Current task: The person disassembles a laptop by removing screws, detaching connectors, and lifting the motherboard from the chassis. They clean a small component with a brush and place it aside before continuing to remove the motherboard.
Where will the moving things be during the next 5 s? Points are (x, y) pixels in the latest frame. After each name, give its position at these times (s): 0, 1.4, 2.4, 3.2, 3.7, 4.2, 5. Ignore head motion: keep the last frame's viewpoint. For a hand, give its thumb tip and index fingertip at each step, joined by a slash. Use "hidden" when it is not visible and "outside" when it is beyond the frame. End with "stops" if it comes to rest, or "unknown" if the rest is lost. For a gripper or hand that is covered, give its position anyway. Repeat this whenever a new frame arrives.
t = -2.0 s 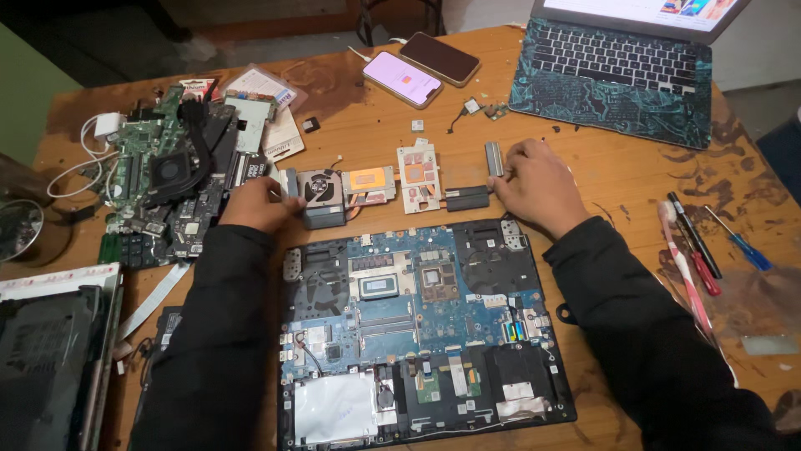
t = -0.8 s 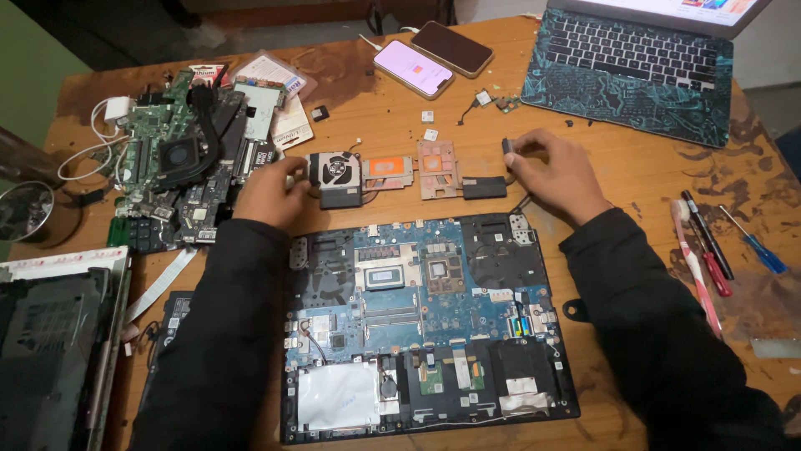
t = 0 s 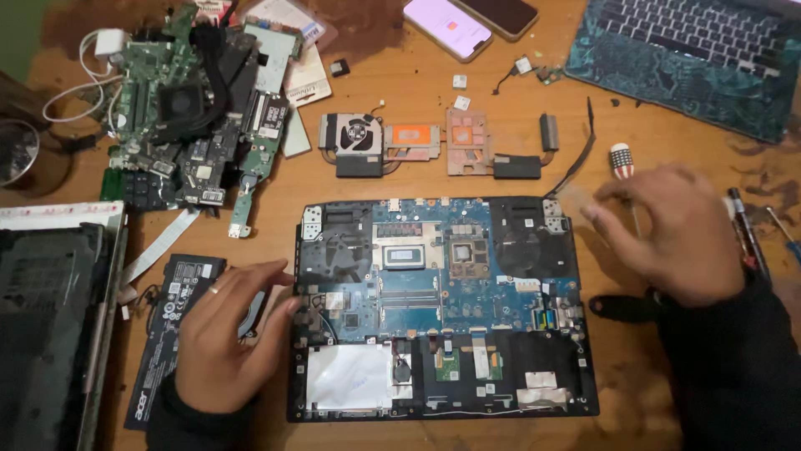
left hand: (290, 299)/(280, 263) (298, 253)/(296, 243) (223, 243)/(224, 236) (267, 253)/(268, 242) (279, 259)/(279, 248) (284, 259)/(283, 250) (439, 337)/(435, 321)
right hand: (586, 210)/(602, 197) (565, 283)/(573, 270) (488, 340)/(500, 328) (492, 336)/(499, 327) (513, 359)/(471, 337) (490, 392)/(495, 375) (485, 438)/(487, 409)

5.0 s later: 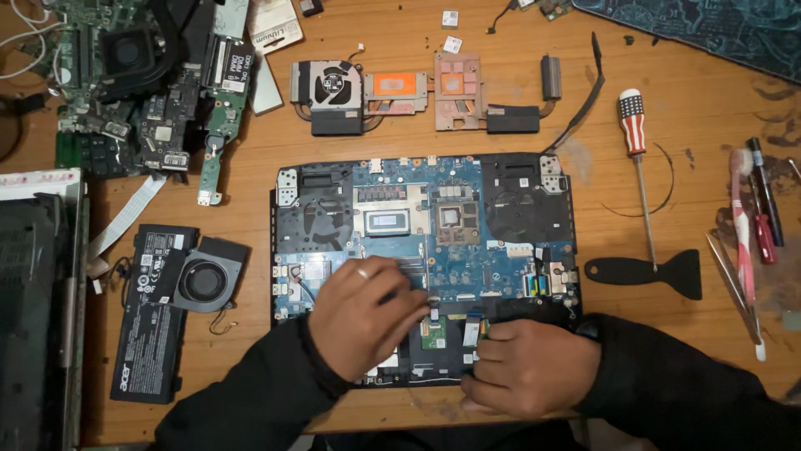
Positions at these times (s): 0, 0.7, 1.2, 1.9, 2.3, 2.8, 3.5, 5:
left hand: (422, 311)/(418, 296) (416, 326)/(441, 302) (421, 341)/(432, 324) (408, 315)/(413, 300) (415, 312)/(416, 299) (408, 337)/(428, 313) (398, 346)/(413, 326) (363, 322)/(374, 306)
right hand: (468, 407)/(470, 380) (472, 409)/(473, 383) (469, 405)/(476, 380) (470, 401)/(475, 378) (468, 401)/(472, 376) (467, 403)/(475, 380) (458, 378)/(467, 360) (425, 375)/(417, 320)

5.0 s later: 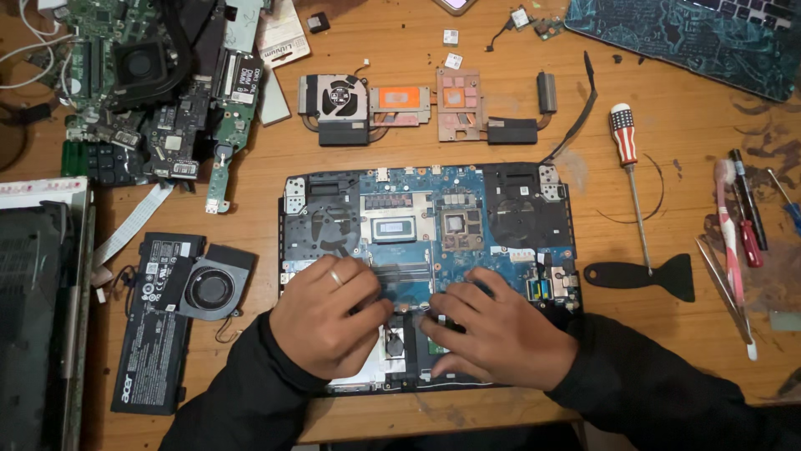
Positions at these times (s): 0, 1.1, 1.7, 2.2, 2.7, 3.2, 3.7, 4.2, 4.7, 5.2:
small black bracket strip: hidden (408, 321) (353, 292) (371, 302) (398, 320) (402, 322) (404, 315) (404, 319) (407, 320) (409, 314)
left hand: (373, 321)/(383, 305) (388, 338)/(403, 318) (320, 295)/(336, 278) (362, 308)/(373, 295) (369, 327)/(388, 324) (382, 336)/(387, 330) (382, 336)/(392, 320) (387, 343)/(394, 330) (386, 349)/(395, 335) (388, 355)/(391, 340)
right hand: (432, 375)/(423, 321) (442, 351)/(442, 316) (448, 347)/(428, 309) (443, 358)/(432, 319) (444, 362)/(435, 328) (444, 366)/(440, 337) (444, 365)/(439, 338) (445, 367)/(439, 340) (444, 366)/(439, 339) (444, 360)/(441, 333)

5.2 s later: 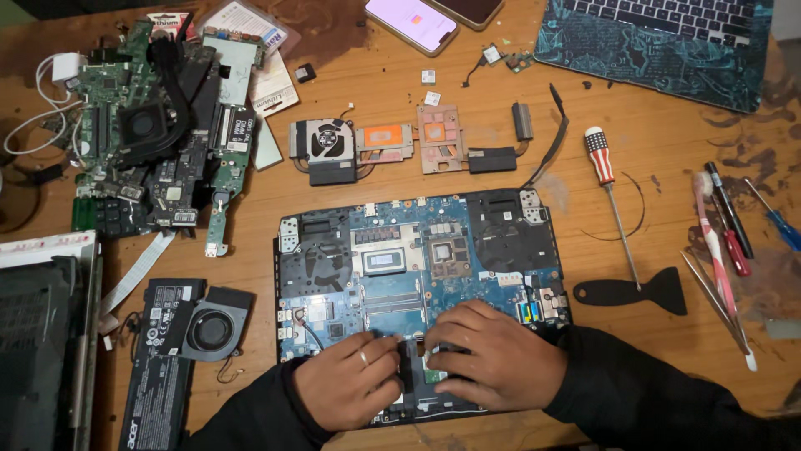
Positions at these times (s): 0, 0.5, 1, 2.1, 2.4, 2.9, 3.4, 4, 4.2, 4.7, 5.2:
left hand: (385, 393)/(388, 377) (379, 401)/(387, 377) (378, 395)/(385, 373) (371, 366)/(386, 353) (371, 354)/(382, 341) (379, 364)/(379, 354) (380, 374)/(378, 363) (380, 374)/(378, 362) (379, 376)/(376, 366) (377, 371)/(377, 360) (376, 368)/(375, 357)

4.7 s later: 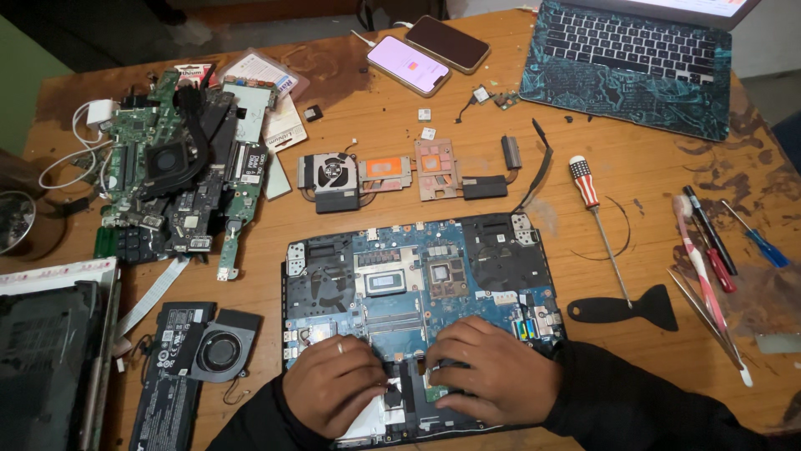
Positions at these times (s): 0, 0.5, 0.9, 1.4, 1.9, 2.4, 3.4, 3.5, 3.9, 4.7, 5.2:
small black bracket strip: (392, 370) (391, 370) (390, 372) (388, 373) hidden hidden (268, 420) (276, 412) (279, 421) (280, 409) (282, 396)
left hand: (380, 392)/(380, 380) (378, 389)/(378, 378) (378, 390)/(377, 379) (380, 396)/(379, 384) (242, 356)/(238, 354) (245, 342)/(244, 336) (277, 397)/(269, 399) (282, 389)/(273, 394) (285, 399)/(277, 396) (285, 401)/(277, 395) (280, 401)/(278, 383)

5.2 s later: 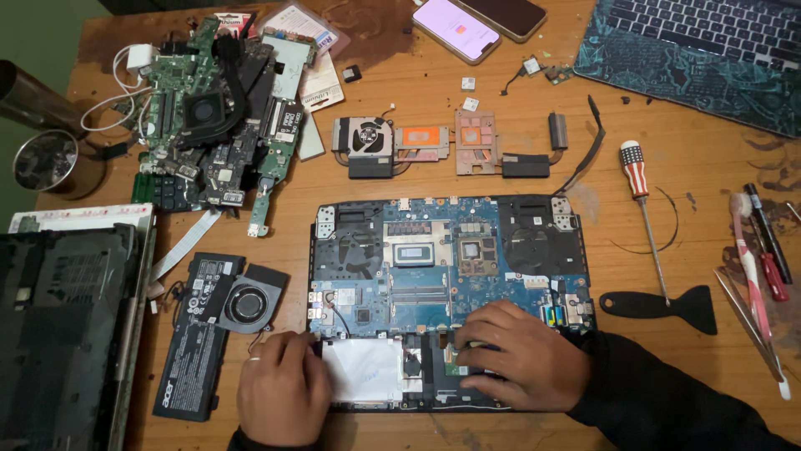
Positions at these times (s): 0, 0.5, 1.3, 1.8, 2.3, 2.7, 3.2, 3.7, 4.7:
small black bracket strip: (313, 350) (311, 358) (307, 373) (456, 318) (460, 314) (473, 304) (476, 292) (472, 297) (478, 301)
left hand: (311, 354)/(310, 337) (315, 343)/(310, 337) (317, 350)/(307, 345) (452, 310)/(467, 327) (450, 301)/(476, 308) (457, 307)/(475, 290) (448, 292)/(460, 280) (460, 311)/(466, 293) (454, 309)/(466, 287)
right hand: (466, 391)/(462, 366) (464, 390)/(460, 364) (466, 393)/(461, 368) (488, 346)/(488, 308) (502, 305)/(502, 299) (512, 307)/(515, 298) (521, 294)/(518, 289) (506, 310)/(501, 291) (512, 313)/(513, 304)

